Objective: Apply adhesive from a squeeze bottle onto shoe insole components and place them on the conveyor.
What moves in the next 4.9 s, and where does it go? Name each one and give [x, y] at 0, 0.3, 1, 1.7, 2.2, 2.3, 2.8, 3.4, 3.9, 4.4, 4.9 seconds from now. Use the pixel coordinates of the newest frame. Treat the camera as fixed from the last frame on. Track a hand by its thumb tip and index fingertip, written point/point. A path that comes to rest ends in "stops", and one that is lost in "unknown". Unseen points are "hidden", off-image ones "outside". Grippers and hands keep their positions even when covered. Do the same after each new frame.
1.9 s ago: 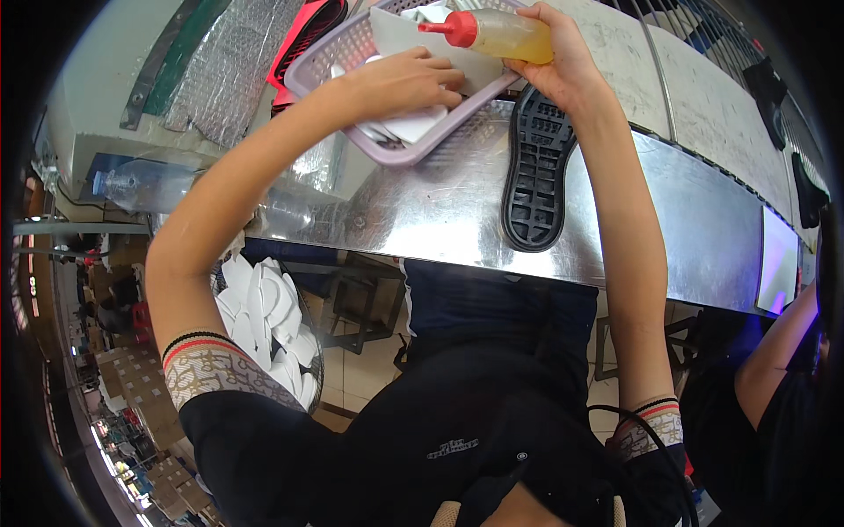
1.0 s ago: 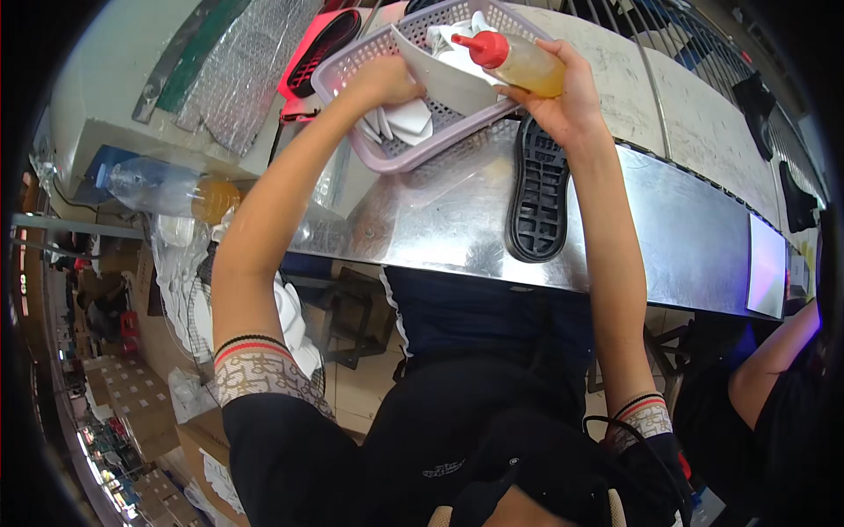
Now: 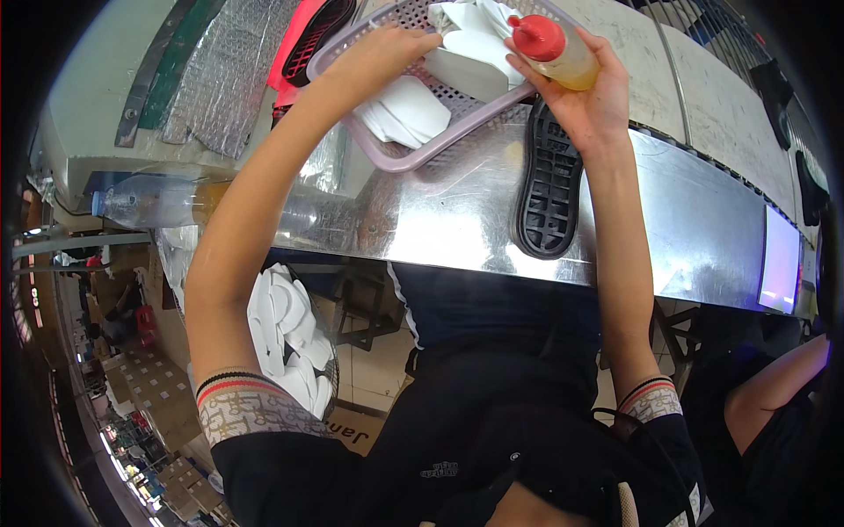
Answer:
glue squeeze bottle with red cap: [557, 53] [573, 49] [585, 49] [577, 34] [714, 175] [713, 200] [688, 206] [671, 76] [604, 57] [610, 84] [618, 96]
lilac plastic basket: [435, 76] [435, 76] [455, 64] [348, 177] [328, 176] stops
grey divider sheet: [464, 71] [472, 61] [457, 67] [346, 181] [321, 192] stops
stack of white insole pads: [402, 113] [402, 113] [413, 102] [347, 232] [321, 250] stops
white insole pad: hidden hidden hidden hidden [254, 228] [277, 255] [559, 110] [519, 71] [503, 58] [527, 79] [551, 99]
left hand: [409, 55]/[428, 44] [421, 59]/[438, 44] [403, 60]/[397, 9] [328, 222]/[307, 204] [255, 237]/[237, 235] [257, 270]/[231, 261] [563, 90]/[561, 74] [512, 40]/[539, 39] [478, 26]/[518, 26] [511, 39]/[548, 49] [536, 57]/[576, 71]
right hand: [585, 32]/[546, 21] [601, 28]/[558, 14] [608, 40]/[568, 23] [600, 42]/[568, 28] [712, 187]/[709, 157] [702, 201]/[720, 187] [666, 207]/[696, 204] [646, 100]/[647, 81] [626, 68]/[622, 47] [628, 104]/[636, 48] [637, 113]/[638, 55]

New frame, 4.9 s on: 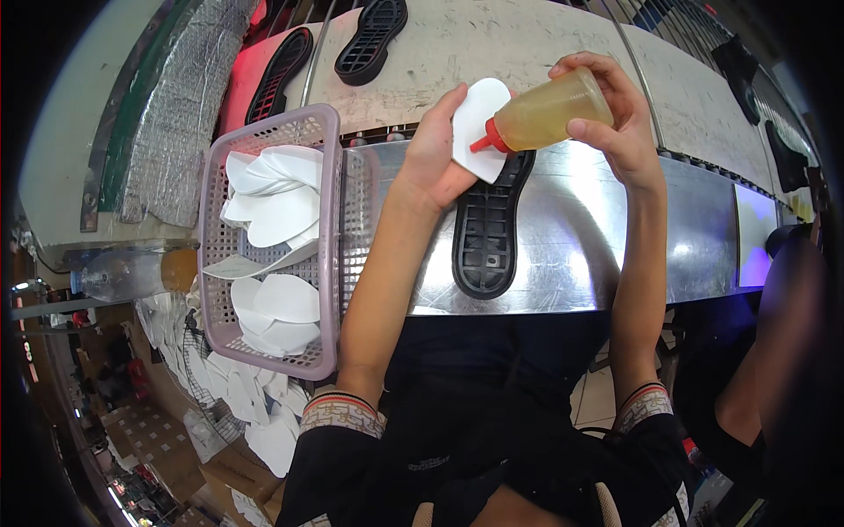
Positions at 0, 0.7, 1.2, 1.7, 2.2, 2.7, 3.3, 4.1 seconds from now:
glue squeeze bottle with red cap: [547, 113] [636, 81] [639, 87] [638, 89] [641, 98] [644, 93] [655, 96] [638, 97]
black rubber shoe sole: [491, 213] [491, 213] [491, 213] [491, 213] [491, 213] [517, 50] [539, 32] [539, 32]
black rubber shoe sole: [371, 40] [371, 40] [371, 40] [371, 40] [371, 40] [371, 40] [488, 89] [505, 182]
white insole pad: [480, 128] [500, 134] [510, 137] [497, 138] [496, 142] [514, 24] [541, 10] [541, 10]
left hand: [461, 85]/[505, 91] [509, 104]/[517, 82] [522, 132]/[495, 102] [488, 175]/[476, 142] [500, 214]/[478, 162] [535, 116]/[521, 67] [482, 103]/[461, 115] [302, 319]/[292, 273]
right hand: [570, 128]/[566, 61] [661, 89]/[647, 80] [664, 98]/[646, 88] [664, 101]/[647, 92] [665, 107]/[647, 96] [666, 106]/[646, 94] [671, 105]/[650, 82] [657, 107]/[635, 94]

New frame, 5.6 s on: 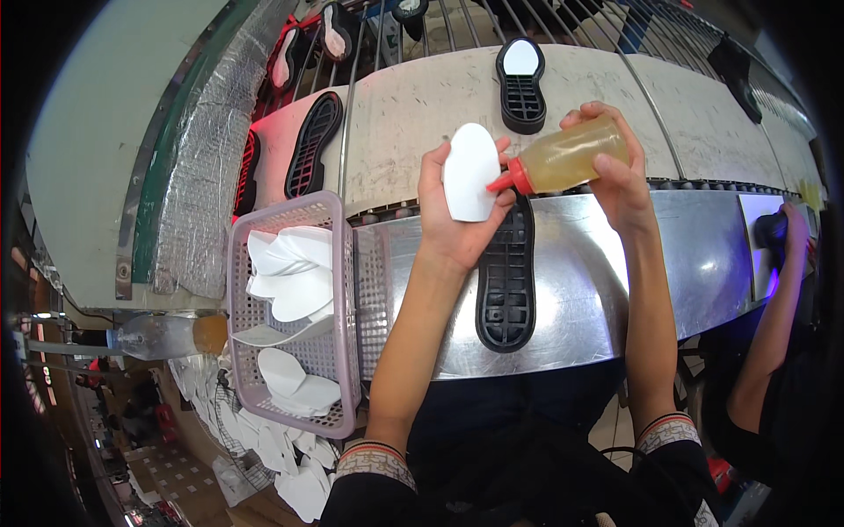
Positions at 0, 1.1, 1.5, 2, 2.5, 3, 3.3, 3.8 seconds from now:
glue squeeze bottle with red cap: [567, 157] [643, 130] [646, 127] [652, 132] [650, 135] [632, 143] [631, 142] [618, 143]
black rubber shoe sole: [505, 263] [505, 263] [505, 263] [505, 263] [505, 263] [497, 247] [486, 78] [480, 27]
white insole pad: [471, 173] [501, 199] [496, 200] [496, 203] [497, 202] [494, 199] [491, 58] [474, 11]
left hand: [446, 144]/[491, 136] [511, 186]/[474, 160] [506, 216]/[470, 167] [500, 234]/[491, 176] [486, 219]/[498, 191] [527, 327]/[517, 283] [491, 135]/[488, 102] [428, 76]/[419, 40]
right hand: [599, 157]/[582, 107] [671, 137]/[656, 128] [671, 138]/[653, 129] [672, 141]/[654, 131] [672, 143]/[652, 130] [663, 146]/[644, 134] [660, 148]/[644, 134] [649, 147]/[634, 137]

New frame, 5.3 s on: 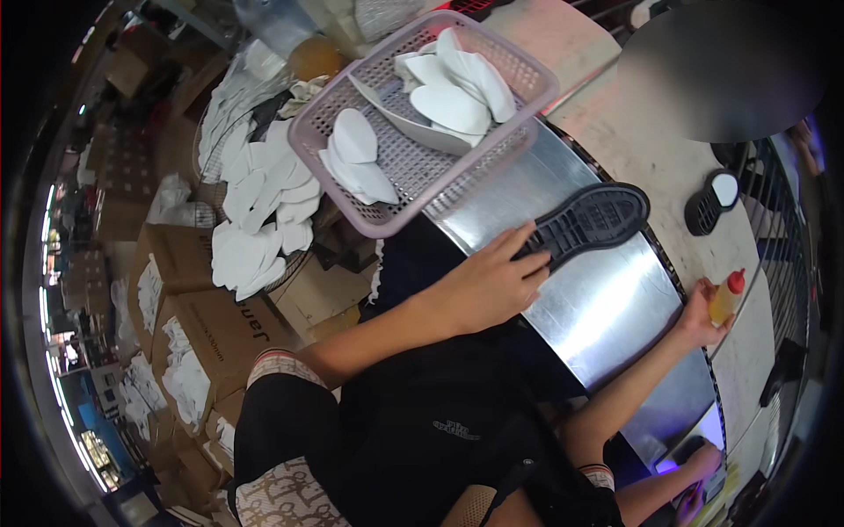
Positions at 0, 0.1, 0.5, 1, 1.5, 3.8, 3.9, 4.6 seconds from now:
glue squeeze bottle with red cap: [725, 299] [722, 295] [720, 297] [705, 271] [698, 258] [708, 251] [708, 251] [705, 262]
white insole pad: [355, 136] [355, 136] [354, 139] [602, 208] [618, 221] stops
left hand: [535, 296]/[539, 273] [507, 288]/[503, 269] [344, 139]/[341, 112] [594, 184]/[598, 169] [610, 197]/[620, 187] [617, 229]/[629, 196] [615, 230]/[628, 197] [561, 251]/[583, 222]
right hand: [729, 314]/[727, 290] [726, 314]/[722, 290] [722, 319]/[721, 291] [729, 295]/[726, 270] [734, 278]/[725, 254] [722, 276]/[718, 262] [722, 277]/[717, 262] [718, 292]/[716, 277]

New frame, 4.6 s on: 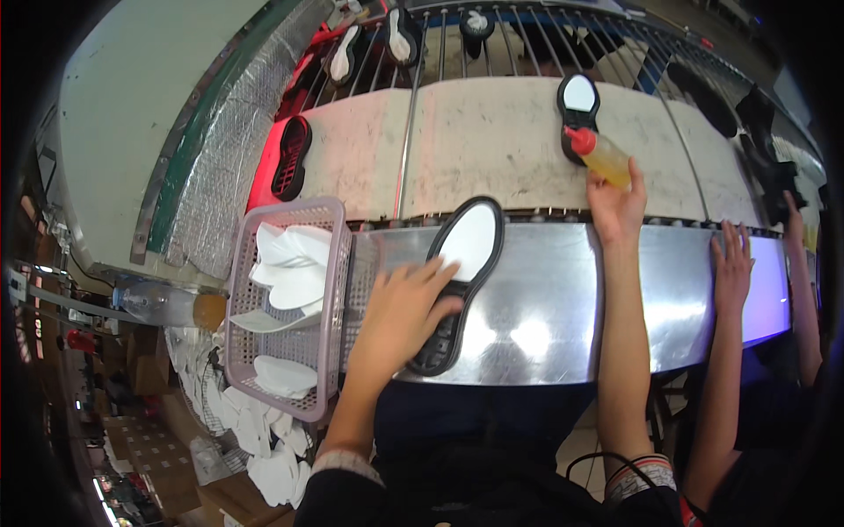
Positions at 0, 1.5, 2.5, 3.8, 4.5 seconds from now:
glue squeeze bottle with red cap: [600, 155] [620, 183] [600, 163] [626, 167] [631, 179]
black rubber shoe sole: [458, 285] [464, 139] [464, 139] [448, 133] [380, 130]
white insole pad: [470, 242] [467, 112] [467, 112] [453, 103] [389, 104]
black ankle boot upper: [402, 37] [416, 19] [603, 37] [680, 137] [680, 137]
left hand: [457, 304]/[454, 263] [416, 46]/[380, 54] [517, 23]/outside [464, 143]/[469, 119] [377, 75]/[335, 67]
right hand: [636, 160]/[622, 153] [640, 182]/[617, 166] [630, 167]/[611, 144] [647, 171]/[627, 149] [651, 178]/[630, 162]

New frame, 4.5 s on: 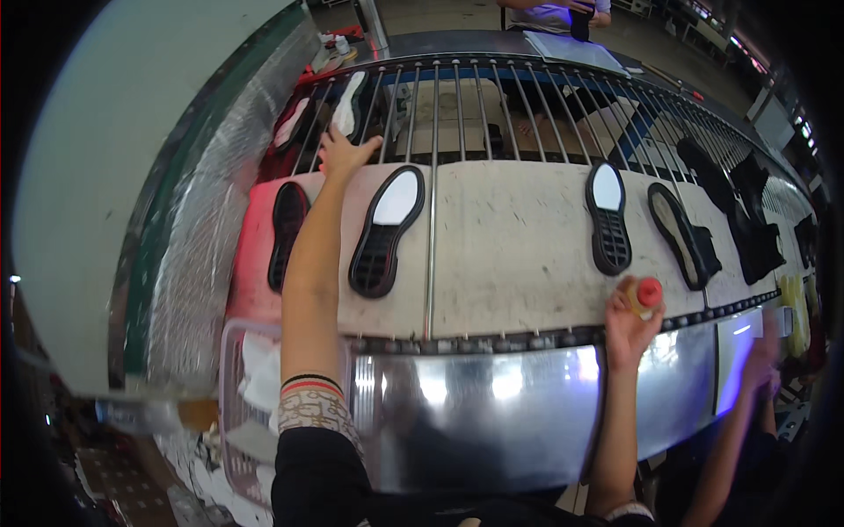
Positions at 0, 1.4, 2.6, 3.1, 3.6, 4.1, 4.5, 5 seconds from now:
glue squeeze bottle with red cap: [644, 295] [628, 335] [625, 317] [616, 320] [631, 319] [618, 315] [618, 315] [588, 321]
black rubber shoe sole: [286, 233] [293, 225] [432, 441] [446, 448] stops
white insole pad: hidden hidden hidden hidden [270, 468] [380, 460] [434, 451] [462, 382]
left hand: [378, 142]/[329, 124] [368, 192]/[356, 177] [438, 459]/[424, 421] [282, 463]/[260, 457] [272, 466]/[255, 440] [379, 453]/[372, 446] [425, 433]/[421, 424] [460, 370]/[459, 343]
right hand: [662, 296]/[645, 277] [654, 340]/[641, 323] [648, 325]/[628, 300] [644, 329]/[625, 304] [655, 330]/[639, 308] [643, 328]/[625, 305] [647, 328]/[627, 307] [628, 323]/[609, 304]

